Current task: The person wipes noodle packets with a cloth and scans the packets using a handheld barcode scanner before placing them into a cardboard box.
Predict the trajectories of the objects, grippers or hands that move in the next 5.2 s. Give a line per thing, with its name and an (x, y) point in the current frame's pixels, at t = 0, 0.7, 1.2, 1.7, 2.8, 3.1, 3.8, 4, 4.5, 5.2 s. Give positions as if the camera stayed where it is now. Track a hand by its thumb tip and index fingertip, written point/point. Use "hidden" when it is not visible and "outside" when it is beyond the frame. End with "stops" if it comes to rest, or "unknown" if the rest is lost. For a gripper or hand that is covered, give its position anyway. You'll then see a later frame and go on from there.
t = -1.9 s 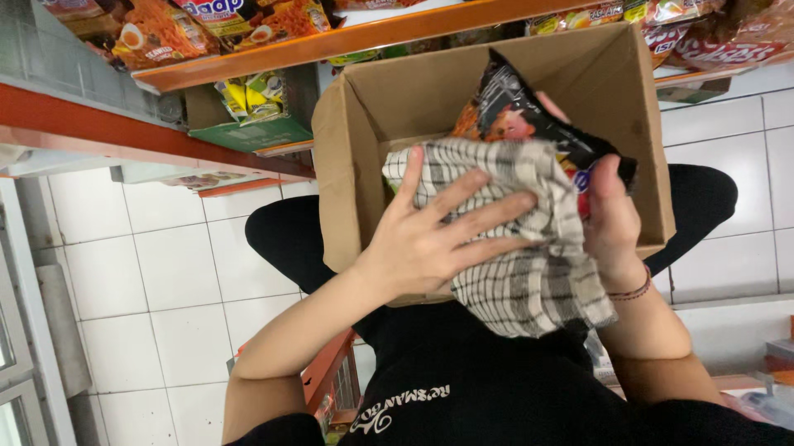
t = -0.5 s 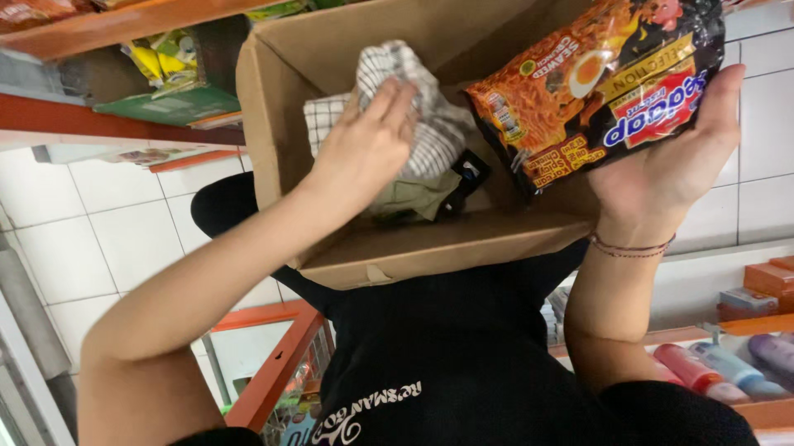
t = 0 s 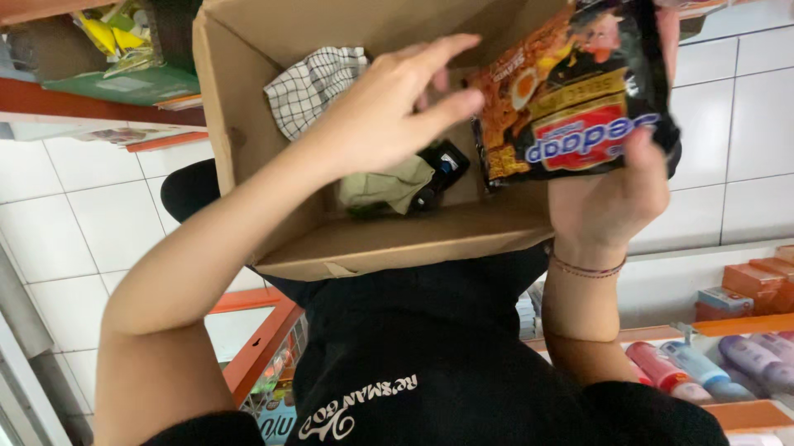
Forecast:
black and orange noodle packet: (573, 97) (549, 91) (597, 131) (639, 123) (626, 117) (618, 116) (629, 110) (667, 96) (633, 144) (520, 108)
black barcode scanner: (442, 171) (442, 171) (442, 171) (442, 171) (384, 56) (480, 167) (481, 155) (467, 106) (467, 139) (427, 169)
left hand: (460, 117)/(455, 51) (469, 138)/(492, 57) (515, 57)/(506, 71) (475, 128)/(474, 126) (426, 170)/(423, 91) (469, 255)/(468, 183) (478, 239)/(473, 153) (432, 185)/(431, 99) (455, 164)/(456, 149) (438, 130)/(445, 84)
right hand: (641, 135)/(642, 53) (589, 170)/(588, 94) (626, 202)/(652, 134) (669, 178)/(711, 145) (671, 182)/(684, 128) (632, 175)/(654, 127) (640, 171)/(681, 128) (679, 165)/(729, 131) (595, 181)/(668, 150) (565, 171)/(618, 166)

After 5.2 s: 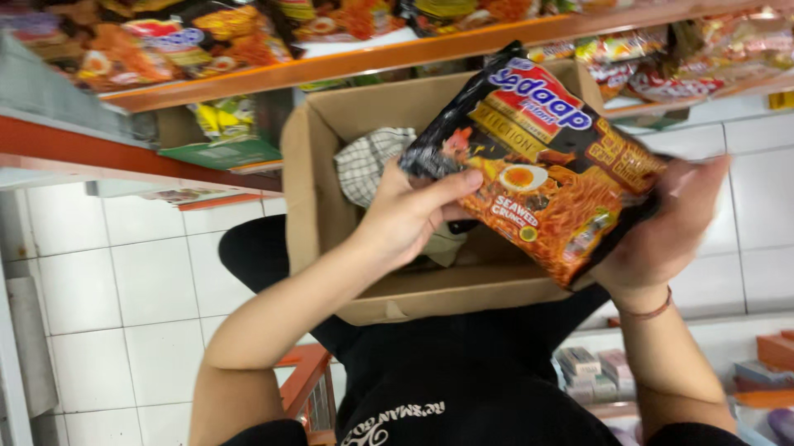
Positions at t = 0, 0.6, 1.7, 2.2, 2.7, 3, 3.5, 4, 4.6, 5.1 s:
checkered cloth: (370, 164) (370, 164) (370, 164) (370, 164) (377, 179) (400, 174) (434, 174) (480, 173) stops
black and orange noodle packet: (536, 161) (367, 140) outside (197, 8) hidden hidden hidden hidden hidden hidden
open cardboard box: (440, 198) (440, 198) (440, 198) (440, 198) (440, 198) (440, 198) (440, 198) (427, 220) (448, 217) (581, 233)
left hand: (473, 177)/(477, 146) (315, 197)/(304, 162) (157, 37)/(132, 18) (224, 113)/(180, 90) (343, 199)/(344, 176) (350, 201)/(356, 178) (360, 194)/(371, 172) (314, 163)/(266, 156) (308, 223)/(286, 240) (413, 186)/(366, 202)
right hand: (571, 211)/(609, 200) (411, 191)/(411, 127) outside (351, 119)/(352, 94) (397, 208)/(373, 161) (433, 206)/(400, 165) (470, 172)/(435, 157) (530, 163)/(560, 150) (599, 203)/(624, 228) (717, 200)/(730, 230)

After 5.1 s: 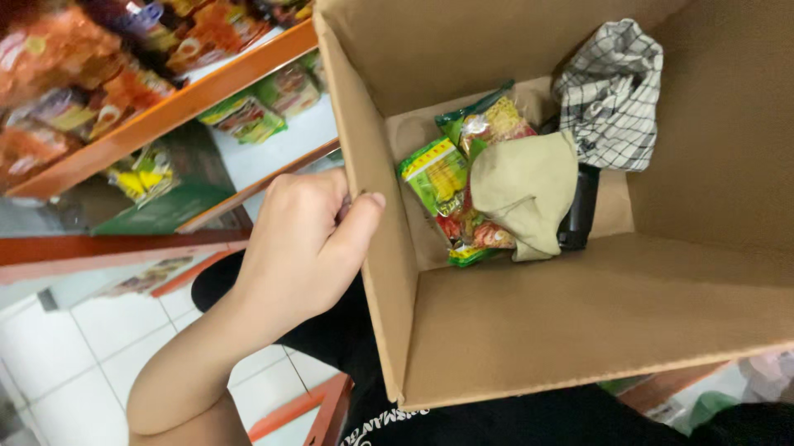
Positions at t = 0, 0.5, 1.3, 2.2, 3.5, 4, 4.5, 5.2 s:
open cardboard box: (564, 192) outside outside (733, 111) (730, 143) stops
pale green cloth: (524, 190) (524, 190) (524, 190) (524, 190) (601, 148) (603, 139) (624, 111) (792, 76)
green and clear noodle packet: (478, 238) (478, 238) (478, 238) (478, 238) (478, 238) (605, 177) (596, 168) outside
left hand: (377, 195)/(336, 226) outside (662, 97)/(647, 99) (596, 129)/(587, 129) (611, 138)/(589, 133) (596, 116)/(596, 126) (628, 97)/(619, 107) (783, 129)/outside
right hand: (689, 120)/(712, 146) outside (768, 224)/(766, 241) (683, 201)/(696, 201) (640, 161)/(636, 159) (601, 167)/(605, 181) (580, 157)/(571, 157) (764, 129)/outside

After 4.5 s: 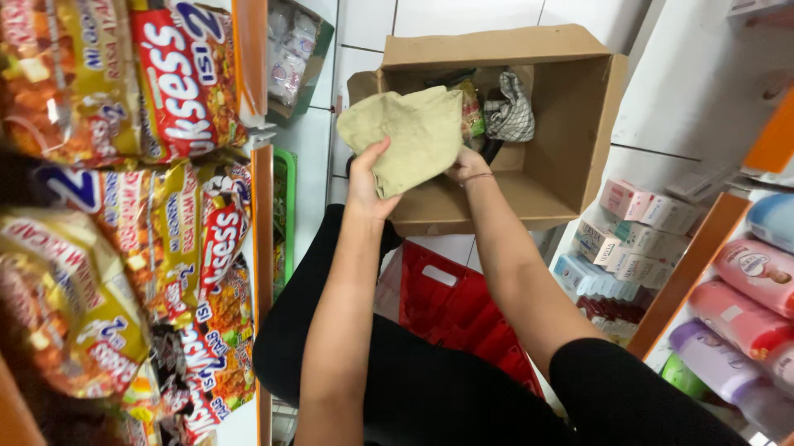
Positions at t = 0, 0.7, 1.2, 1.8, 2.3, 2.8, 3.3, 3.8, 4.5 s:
pale green cloth: (403, 136) outside outside outside outside outside outside (430, 269) (378, 239)
green and clear noodle packet: (468, 124) outside outside outside outside outside outside outside (530, 377)
left hand: (385, 130)/(400, 117) outside outside outside outside outside outside (419, 226)/(416, 211) (379, 228)/(348, 189)
right hand: (436, 130)/(430, 125) outside/(471, 430) outside outside outside outside outside outside/(581, 385) (584, 361)/(550, 304)

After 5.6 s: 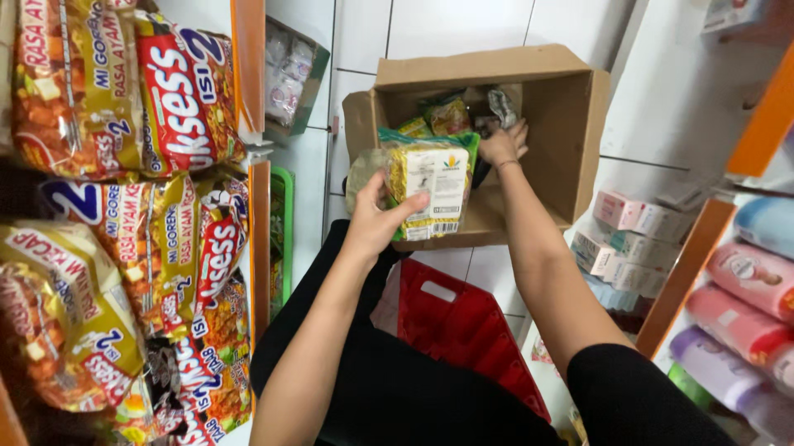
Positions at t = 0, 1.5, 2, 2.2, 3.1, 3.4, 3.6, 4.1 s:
checkered cloth: (502, 108) (168, 419) outside outside outside outside outside outside
green and clear noodle packet: (428, 183) (340, 443) outside outside outside outside outside outside
left hand: (425, 196)/(412, 170) (205, 418)/(148, 408) outside outside outside outside outside outside
right hand: (467, 134)/(487, 119) outside/(332, 382) outside outside outside/(284, 443) outside outside outside

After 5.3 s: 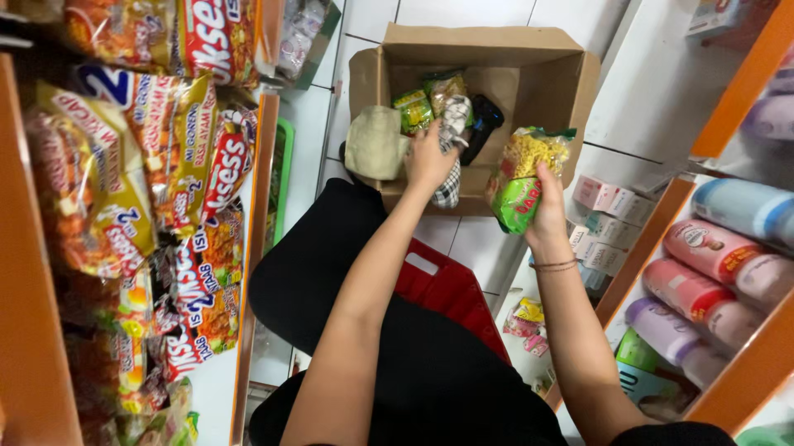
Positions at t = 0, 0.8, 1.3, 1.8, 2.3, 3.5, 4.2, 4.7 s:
black barcode scanner: (481, 124) (481, 124) (459, 44) (455, 65) (478, 91) outside outside outside
green and clear noodle packet: (528, 176) (437, 112) (419, 81) (407, 86) (404, 127) outside outside outside
left hand: (457, 149)/(439, 116) (439, 122)/(413, 85) (421, 93)/(392, 60) (411, 97)/(382, 61) (404, 150)/(372, 92) outside/(157, 426) outside outside
right hand: (542, 164)/(524, 151) (495, 61)/(495, 57) (425, 35)/(421, 39) (445, 65)/(441, 67) (463, 82)/(456, 75) outside outside outside/(239, 428)

